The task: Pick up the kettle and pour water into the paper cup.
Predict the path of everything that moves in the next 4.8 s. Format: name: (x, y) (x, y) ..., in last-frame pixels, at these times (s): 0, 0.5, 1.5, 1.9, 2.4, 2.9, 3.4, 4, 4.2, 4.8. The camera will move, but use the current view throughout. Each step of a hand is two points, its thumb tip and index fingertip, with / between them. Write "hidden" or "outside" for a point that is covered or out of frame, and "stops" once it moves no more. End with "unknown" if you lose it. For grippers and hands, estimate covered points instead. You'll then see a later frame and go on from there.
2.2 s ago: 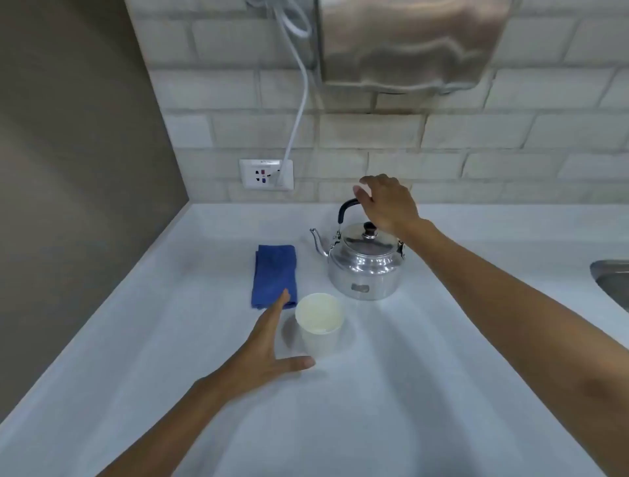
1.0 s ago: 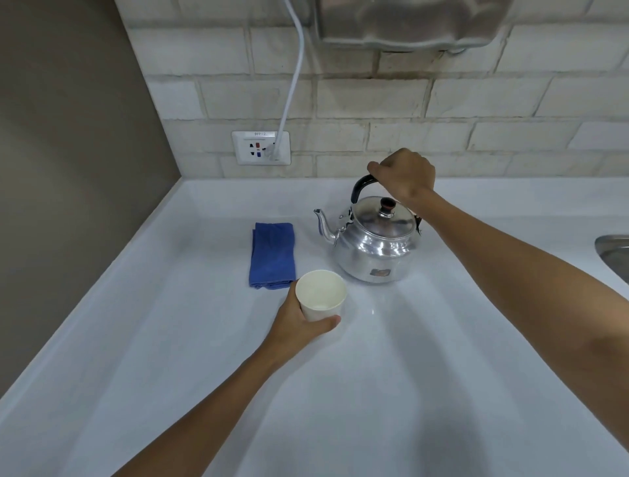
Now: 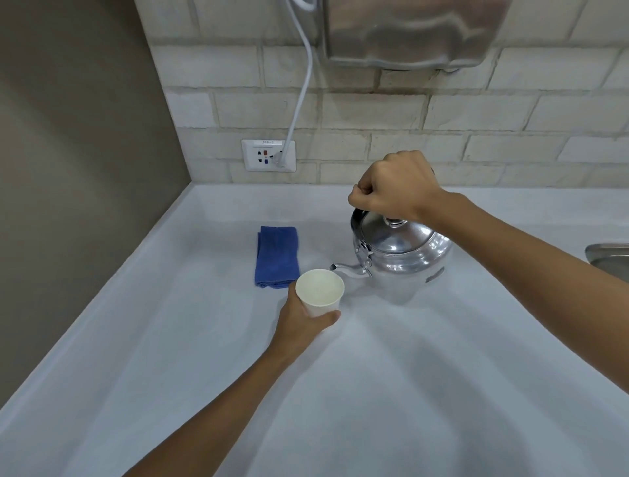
silver kettle with black handle: (403, 246) (397, 242) (405, 238) (407, 237) (407, 235) (406, 235) (406, 233) (409, 233) (409, 233) (401, 255)
right hand: (365, 190)/(389, 188) (352, 192)/(375, 192) (352, 189)/(372, 190) (354, 187)/(374, 188) (352, 184)/(374, 186) (352, 185)/(374, 185) (351, 184)/(374, 184) (353, 184)/(373, 184) (352, 183)/(373, 183) (365, 185)/(391, 187)

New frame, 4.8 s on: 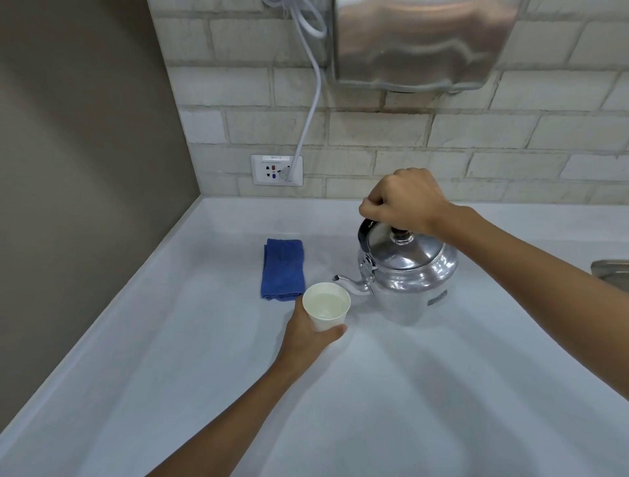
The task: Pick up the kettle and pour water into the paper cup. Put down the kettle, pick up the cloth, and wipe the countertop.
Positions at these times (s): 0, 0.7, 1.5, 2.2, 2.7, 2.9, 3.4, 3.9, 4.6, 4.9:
silver kettle with black handle: (407, 270) (373, 250) (369, 259) stops
folded blue cloth: (283, 269) (283, 269) (283, 269) (284, 269) (284, 305) (256, 318) (244, 363) (279, 399) (302, 426) (297, 427)
left hand: (346, 327)/(320, 292) (347, 327)/(319, 293) (347, 331)/(318, 293) (296, 256)/(284, 241) (292, 303)/(298, 278) (264, 311)/(272, 285) (254, 355)/(254, 325) (297, 385)/(288, 348) (316, 399)/(301, 359) (253, 334)/(243, 310)
right hand: (372, 201)/(397, 204) (373, 185)/(376, 198) (359, 188)/(368, 196) (363, 321)/(377, 316) (361, 324)/(375, 309) (361, 323)/(376, 311) (362, 325)/(375, 309) (362, 325)/(375, 309) (381, 335)/(381, 315) (264, 404)/(273, 365)

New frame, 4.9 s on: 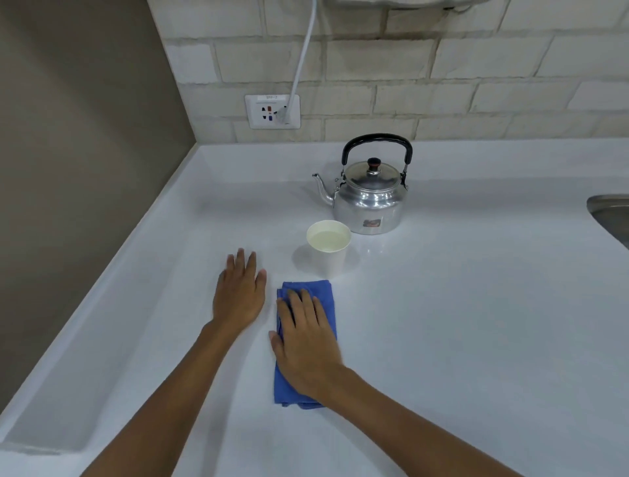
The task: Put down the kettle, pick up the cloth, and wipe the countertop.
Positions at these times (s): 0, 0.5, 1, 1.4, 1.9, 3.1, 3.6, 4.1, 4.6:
folded blue cloth: (306, 343) (409, 323) (388, 286) (419, 273) (346, 341) (247, 286) (268, 264) (286, 249) (276, 220)
left hand: (261, 271)/(249, 250) (264, 277)/(252, 255) (265, 277)/(253, 255) (265, 277)/(253, 254) (265, 275)/(250, 254) (264, 276)/(254, 250) (278, 260)/(281, 235) (301, 250)/(312, 231) (285, 216)/(284, 199)
right hand: (275, 325)/(281, 294) (391, 298)/(399, 282) (368, 281)/(357, 255) (401, 261)/(405, 237) (327, 314)/(335, 281) (381, 264)/(385, 241) stops

